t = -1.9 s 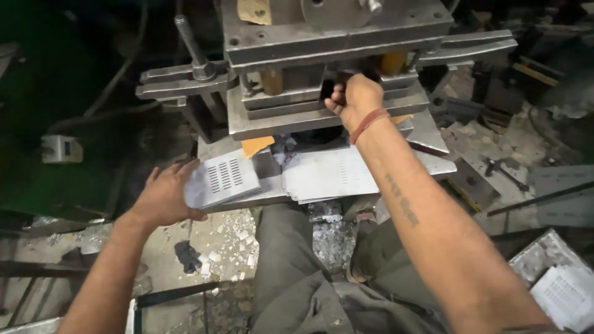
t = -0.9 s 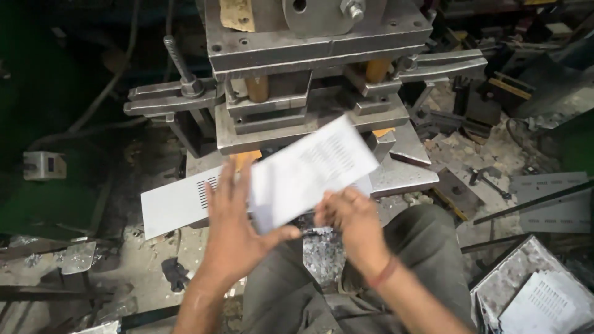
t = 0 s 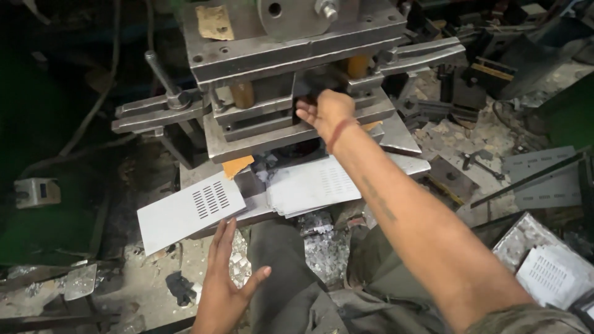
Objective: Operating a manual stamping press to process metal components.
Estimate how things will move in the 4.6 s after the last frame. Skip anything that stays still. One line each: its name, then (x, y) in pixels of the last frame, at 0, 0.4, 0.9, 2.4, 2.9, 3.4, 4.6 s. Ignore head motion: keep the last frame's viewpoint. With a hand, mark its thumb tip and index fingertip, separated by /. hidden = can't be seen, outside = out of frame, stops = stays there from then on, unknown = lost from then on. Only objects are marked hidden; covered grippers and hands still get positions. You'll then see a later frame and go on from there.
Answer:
slotted metal plate: (190, 212) (190, 212) (197, 206) (300, 162) hidden hidden (310, 173)
slotted metal plate: hidden hidden hidden (186, 215) (186, 215) (186, 215) (184, 239)
left hand: (269, 270)/(234, 221) (268, 274)/(241, 226) (193, 241)/(174, 183) (286, 225)/(226, 169) (266, 258)/(231, 214) (235, 254)/(216, 213) (192, 296)/(155, 235)
right hand: (321, 99)/(311, 96) (319, 100)/(307, 98) (316, 102)/(304, 103) (329, 175)/(321, 179) (319, 106)/(309, 102) (317, 101)/(305, 100) (339, 189)/(332, 188)

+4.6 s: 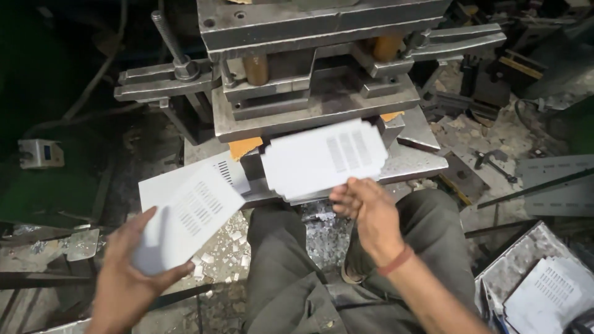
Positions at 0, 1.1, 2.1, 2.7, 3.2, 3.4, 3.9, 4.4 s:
slotted metal plate: (324, 159) (325, 174) (325, 174) hidden hidden hidden hidden hidden
slotted metal plate: (187, 219) hidden hidden (329, 175) stops
slotted metal plate: (176, 184) (176, 184) (200, 185) (266, 193) (318, 104) (331, 91) hidden hidden
left hand: (193, 274)/(158, 209) (266, 235)/(238, 185) (185, 226)/(172, 164) (264, 249)/(229, 184) (293, 223)/(251, 164) (281, 241)/(248, 187) (280, 253)/(256, 201) (197, 222)/(180, 164)
right hand: (353, 179)/(345, 177) (341, 81)/(332, 73) (341, 79)/(332, 82) (334, 208)/(329, 212) (352, 114)/(341, 115) (352, 94)/(346, 94) (342, 79)/(333, 74) (339, 80)/(324, 82)

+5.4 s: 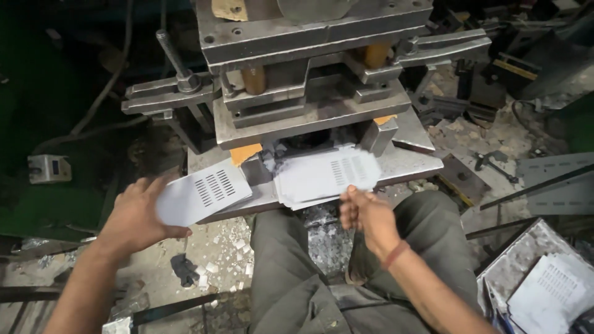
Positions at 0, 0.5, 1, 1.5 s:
slotted metal plate: (202, 193) (289, 182) hidden hidden
left hand: (186, 238)/(171, 175) (288, 242)/(244, 170) (289, 237)/(258, 187) (268, 244)/(243, 199)
right hand: (353, 189)/(349, 202) (317, 202)/(310, 204) (345, 85)/(337, 82) (334, 85)/(324, 80)

